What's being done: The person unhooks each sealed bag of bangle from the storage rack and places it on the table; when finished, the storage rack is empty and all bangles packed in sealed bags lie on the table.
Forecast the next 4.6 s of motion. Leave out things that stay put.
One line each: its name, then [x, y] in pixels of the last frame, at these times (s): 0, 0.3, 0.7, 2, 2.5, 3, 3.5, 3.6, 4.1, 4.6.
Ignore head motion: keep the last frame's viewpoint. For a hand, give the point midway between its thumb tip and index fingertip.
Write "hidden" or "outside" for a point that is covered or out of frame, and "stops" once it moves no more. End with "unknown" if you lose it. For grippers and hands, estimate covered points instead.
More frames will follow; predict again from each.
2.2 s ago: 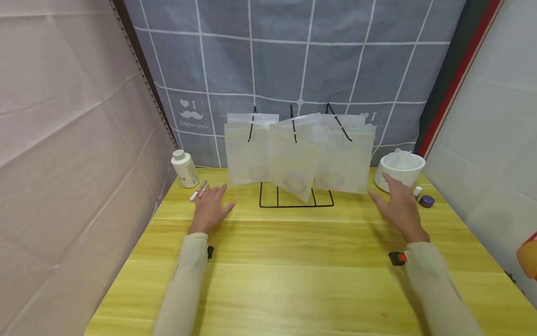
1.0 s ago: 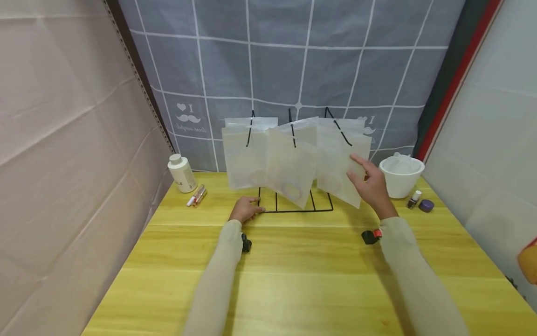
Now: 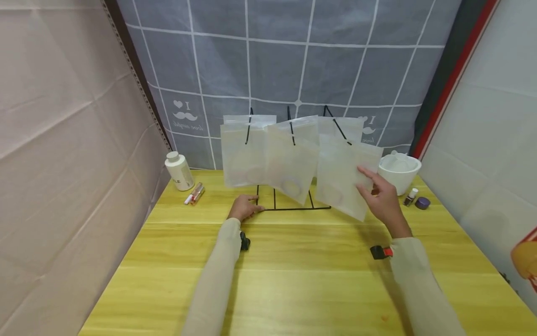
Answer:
sealed bag with pink bangle: [347, 177] [352, 181] [390, 225] [437, 242] [438, 243] [452, 248] stops
sealed bag with pale bangle: [344, 130] [344, 130] [344, 130] [344, 130] [344, 130] [344, 130] [344, 130] [344, 130] [338, 154] [336, 157]
right hand: [361, 177] [369, 176] [412, 212] [454, 235] [454, 235] [438, 220] [360, 182] [355, 173] [349, 150] [341, 146]

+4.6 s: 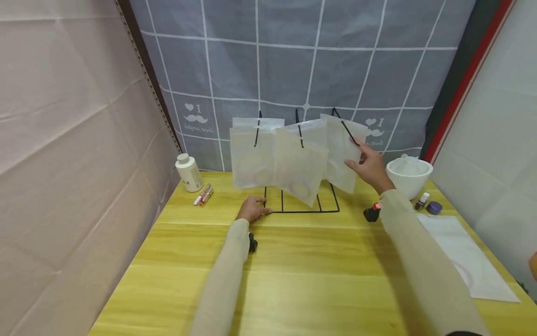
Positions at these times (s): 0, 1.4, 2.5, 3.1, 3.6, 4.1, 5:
sealed bag with pale bangle: [345, 155] [353, 176] [394, 249] [396, 247] [398, 246] [416, 244] [416, 244]
right hand: [349, 148] [367, 171] [401, 232] [400, 234] [401, 233] [372, 215] [308, 164]

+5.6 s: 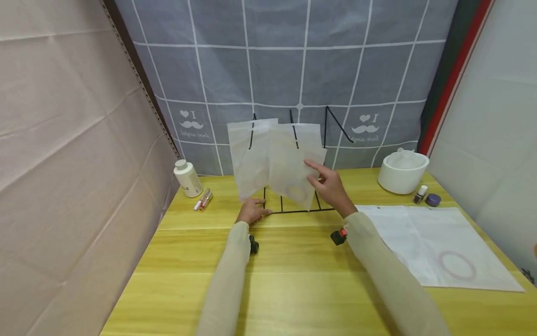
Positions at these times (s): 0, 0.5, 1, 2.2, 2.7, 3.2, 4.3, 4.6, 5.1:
sealed bag with blue-gray bangle: [296, 174] [297, 178] [302, 182] [344, 247] [343, 248] [341, 253] stops
sealed bag with dark brown bangle: [303, 134] [303, 134] [303, 134] [303, 134] [303, 134] [303, 134] [303, 134] [298, 157] [298, 163]
right hand: [306, 168] [308, 178] [315, 179] [351, 223] [353, 228] [354, 228] [317, 159] [311, 155] [307, 156]

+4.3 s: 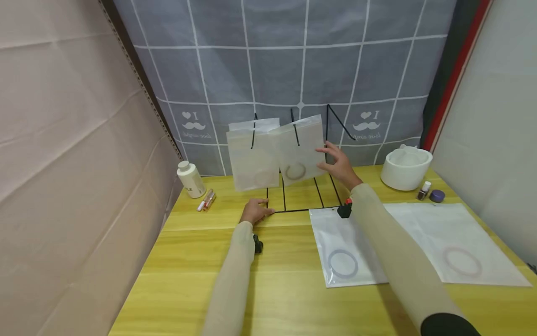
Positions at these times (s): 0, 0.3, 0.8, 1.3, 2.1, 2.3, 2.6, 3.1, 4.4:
sealed bag with dark brown bangle: [300, 151] [299, 155] [299, 161] [300, 169] [310, 180] [307, 195] [305, 248] [296, 249] [295, 250]
right hand: [319, 157] [313, 154] [309, 155] [312, 166] [320, 173] [318, 190] [312, 219] [306, 230] [339, 198]

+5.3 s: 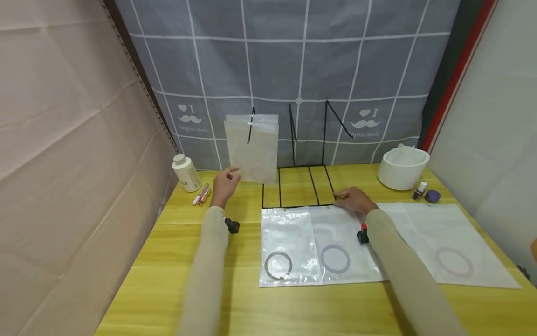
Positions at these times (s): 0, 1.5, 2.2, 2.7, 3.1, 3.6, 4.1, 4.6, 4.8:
sealed bag with light pink bangle: [252, 152] [255, 162] [254, 173] [248, 183] [245, 233] [239, 248] stops
left hand: [239, 171] [241, 156] [235, 169] [228, 184] [221, 218] [221, 236] stops

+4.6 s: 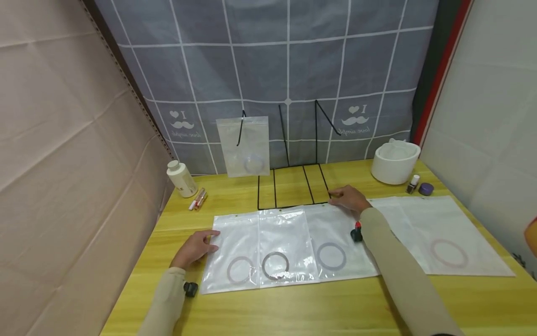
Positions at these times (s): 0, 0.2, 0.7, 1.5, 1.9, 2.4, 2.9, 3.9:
sealed bag with lavender bangle: [244, 147] [244, 147] [244, 147] [248, 150] [249, 157] [245, 175] [239, 181] hidden
left hand: [217, 243] [217, 240] [224, 180] [232, 145] [232, 148] [225, 166] [219, 173] unknown

